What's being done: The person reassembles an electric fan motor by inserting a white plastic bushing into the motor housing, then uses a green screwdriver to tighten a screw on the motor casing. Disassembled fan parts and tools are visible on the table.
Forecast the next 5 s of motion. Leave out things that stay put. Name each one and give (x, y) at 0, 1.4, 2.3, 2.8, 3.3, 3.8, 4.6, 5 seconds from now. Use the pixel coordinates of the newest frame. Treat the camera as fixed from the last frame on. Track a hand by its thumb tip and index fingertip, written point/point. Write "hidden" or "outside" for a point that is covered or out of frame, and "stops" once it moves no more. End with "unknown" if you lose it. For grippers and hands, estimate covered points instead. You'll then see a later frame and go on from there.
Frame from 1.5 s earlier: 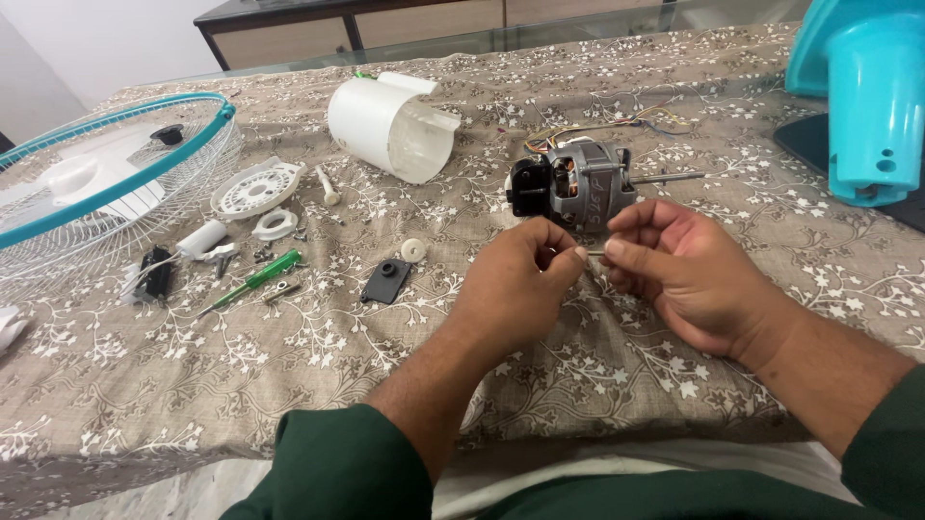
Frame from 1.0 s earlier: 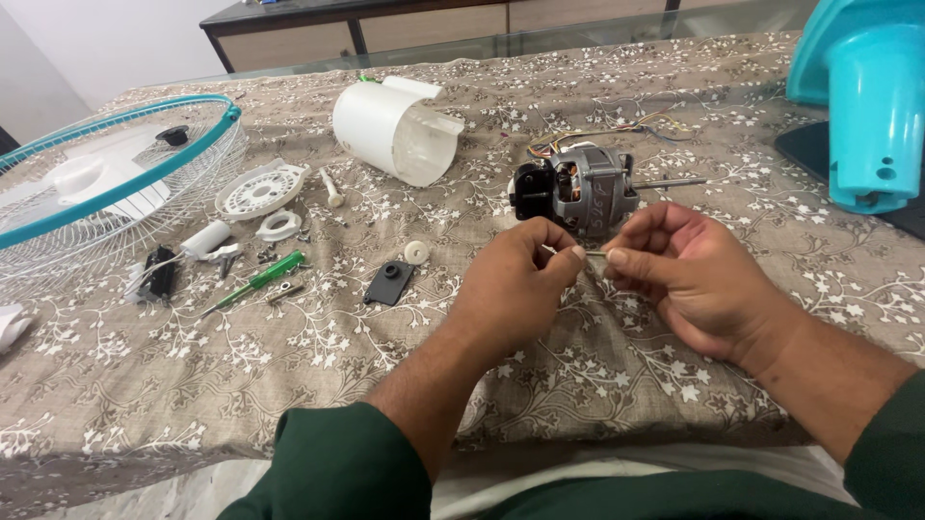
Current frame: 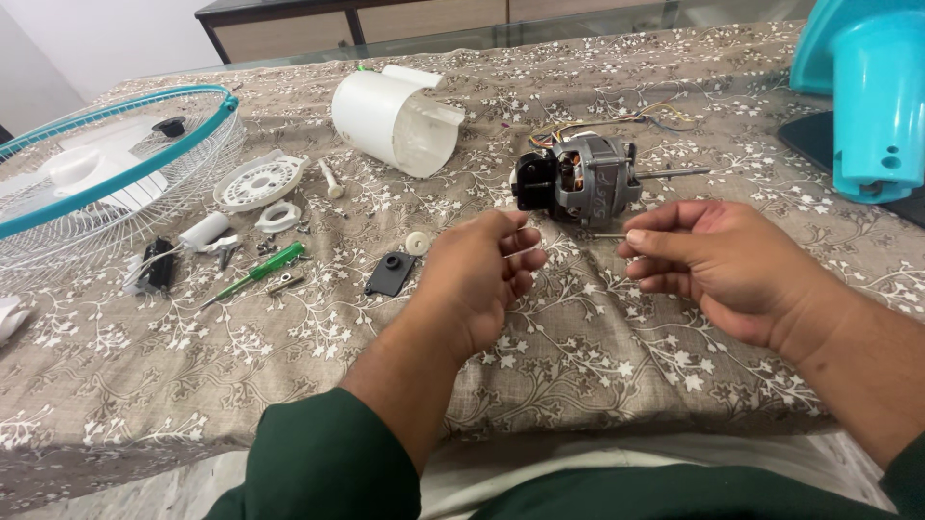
grey metal fan motor: (585, 179) (566, 137) (542, 125) (545, 129) (557, 141) (575, 159) (579, 165) (573, 171)
long thin metal screw: (611, 235) (640, 180) (601, 125) (603, 133) (602, 155) (618, 184) hidden hidden
left hand: (511, 215)/(524, 226) (571, 165)/(510, 167) (549, 144)/(501, 162) (552, 147)/(504, 167) (563, 162)/(506, 171) (586, 194)/(514, 182) (582, 206)/(512, 171) (575, 213)/(506, 170)
right hand: (641, 233)/(630, 233) (667, 176)/(664, 177) (617, 110)/(623, 111) (619, 120)/(630, 119) (612, 148)/(614, 148) (625, 195)/(622, 188) (622, 211)/(619, 205) (615, 206)/(612, 208)

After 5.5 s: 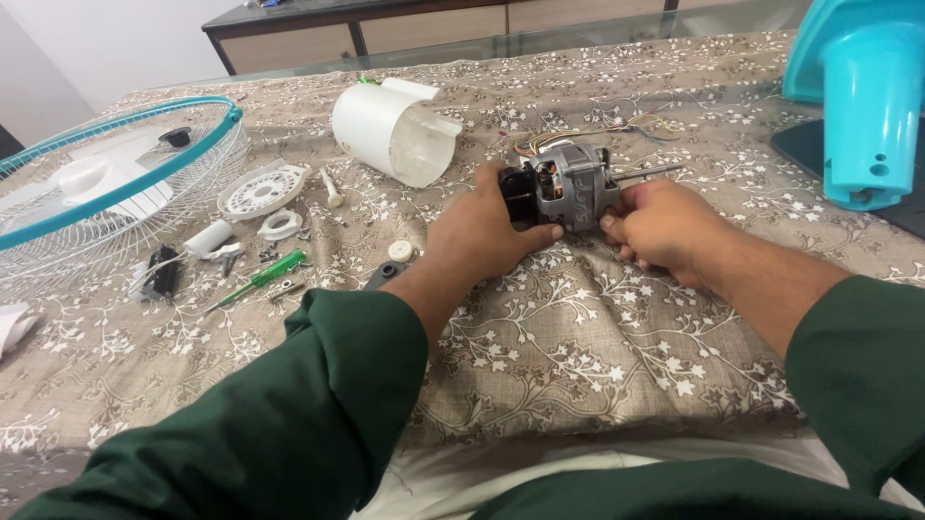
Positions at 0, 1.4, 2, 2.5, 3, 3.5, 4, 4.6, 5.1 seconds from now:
green screwdriver: (260, 279) hidden (263, 276) (233, 263) (546, 216) (646, 201) (672, 199) (650, 218) (641, 225)
left hand: (554, 237)/(491, 170) (306, 214)/(312, 205) (260, 285)/(245, 265) (217, 281)/(218, 282) (512, 212)/(510, 214) (609, 251)/(600, 151) (581, 249)/(565, 150) (579, 231)/(552, 136) (581, 234)/(550, 132)
right hand: (603, 225)/(597, 229) (624, 213)/(628, 201) (628, 209)/(632, 200) (637, 202)/(642, 199) (595, 210)/(594, 184) (648, 223)/(657, 203) (678, 216)/(675, 194) (650, 233)/(651, 214) (640, 239)/(641, 221)

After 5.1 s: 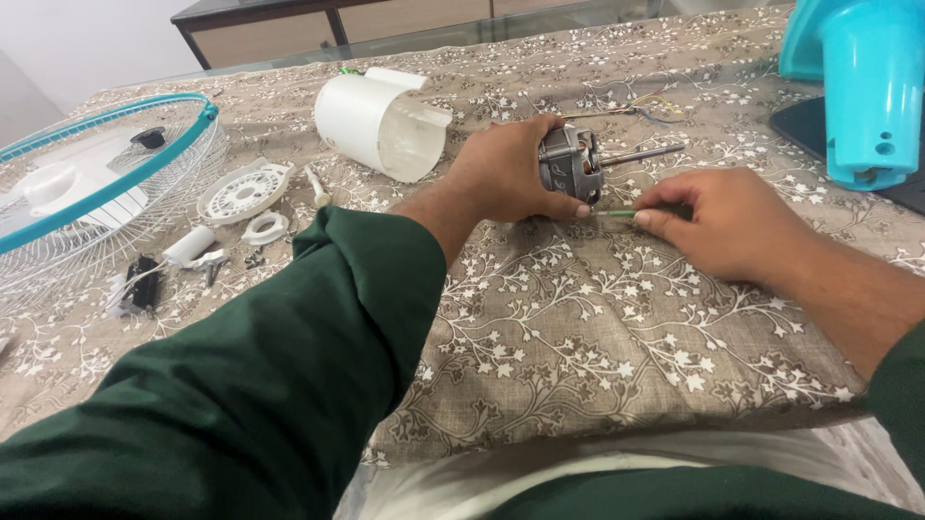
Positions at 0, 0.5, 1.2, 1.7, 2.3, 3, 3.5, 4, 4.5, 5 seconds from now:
left hand: (580, 226)/(544, 122) (581, 225)/(543, 121) (582, 225)/(546, 120) (582, 226)/(546, 122) (582, 228)/(547, 120) (581, 228)/(548, 121) (583, 225)/(547, 122) (556, 238)/(554, 125) stops

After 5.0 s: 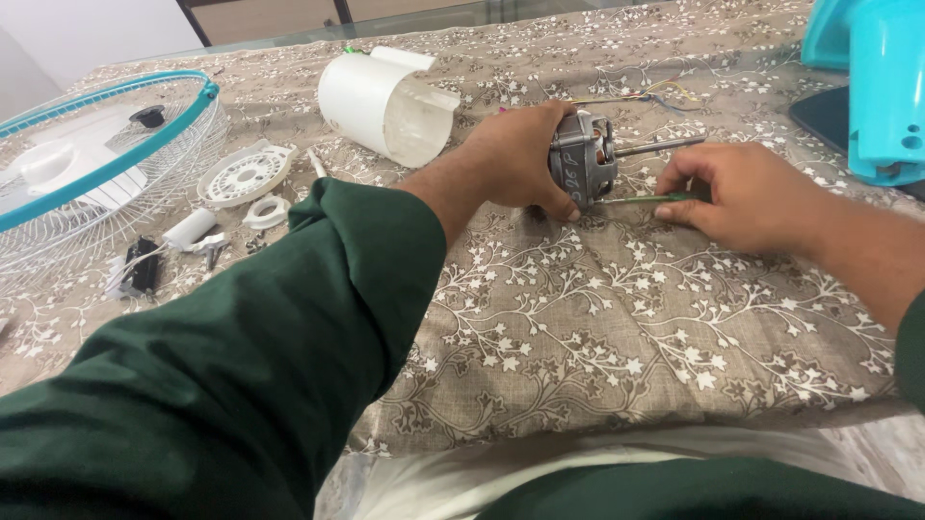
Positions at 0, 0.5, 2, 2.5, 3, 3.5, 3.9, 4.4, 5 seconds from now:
green screwdriver: (659, 199) (658, 200) (653, 198) (633, 197) (645, 190) (638, 201) (644, 191) (659, 200) (638, 195)
right hand: (656, 214)/(664, 191) (654, 205)/(664, 199) (647, 216)/(660, 203) (646, 201)/(653, 205) (650, 196)/(658, 186) (640, 212)/(655, 201) (648, 189)/(659, 183) (653, 216)/(657, 198) (650, 195)/(660, 201)

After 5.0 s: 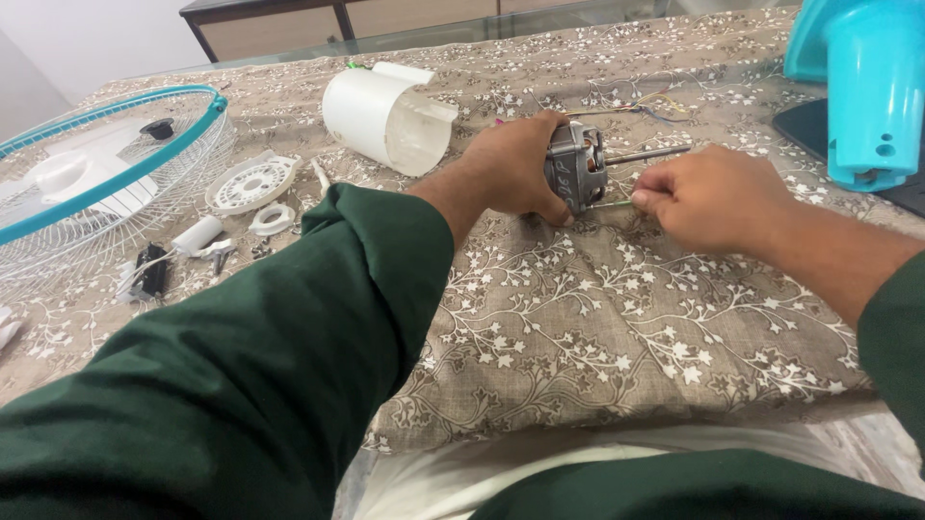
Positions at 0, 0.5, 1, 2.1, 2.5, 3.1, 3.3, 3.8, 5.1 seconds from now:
green screwdriver: (630, 202) (638, 198) (629, 208) (637, 198) (630, 205) (631, 199) (632, 208) (633, 199) (646, 215)
right hand: (642, 202)/(652, 208) (641, 203)/(649, 192) (634, 217)/(650, 214) (644, 205)/(651, 193) (636, 207)/(643, 200) (643, 197)/(646, 197) (634, 206)/(647, 203) (637, 201)/(646, 192) (642, 228)/(656, 215)

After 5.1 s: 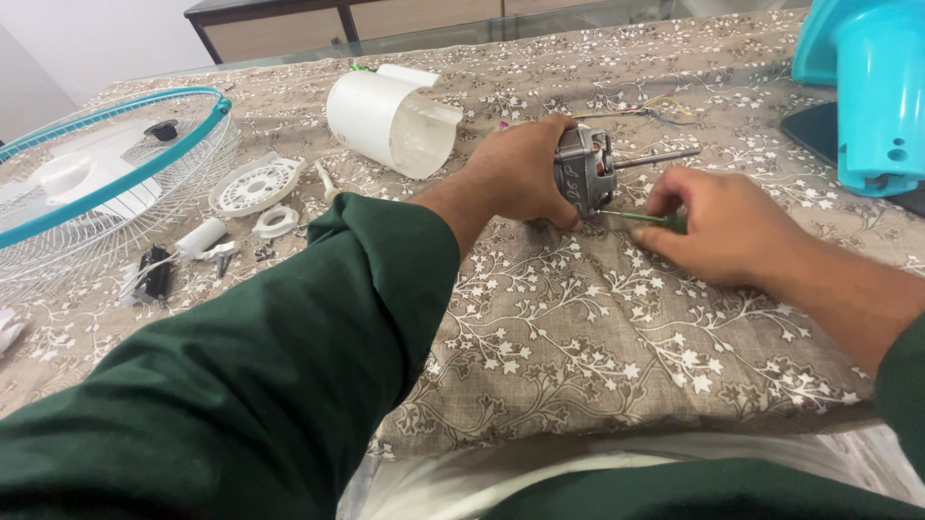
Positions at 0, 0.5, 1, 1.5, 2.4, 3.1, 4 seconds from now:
green screwdriver: (650, 218) (634, 207) (629, 214) (634, 203) (638, 204) (637, 200) (644, 207)
right hand: (647, 231)/(660, 218) (641, 208)/(644, 201) (631, 212)/(644, 227) (642, 198)/(650, 192) (651, 199)/(660, 203) (646, 205)/(653, 194) (652, 212)/(658, 200)

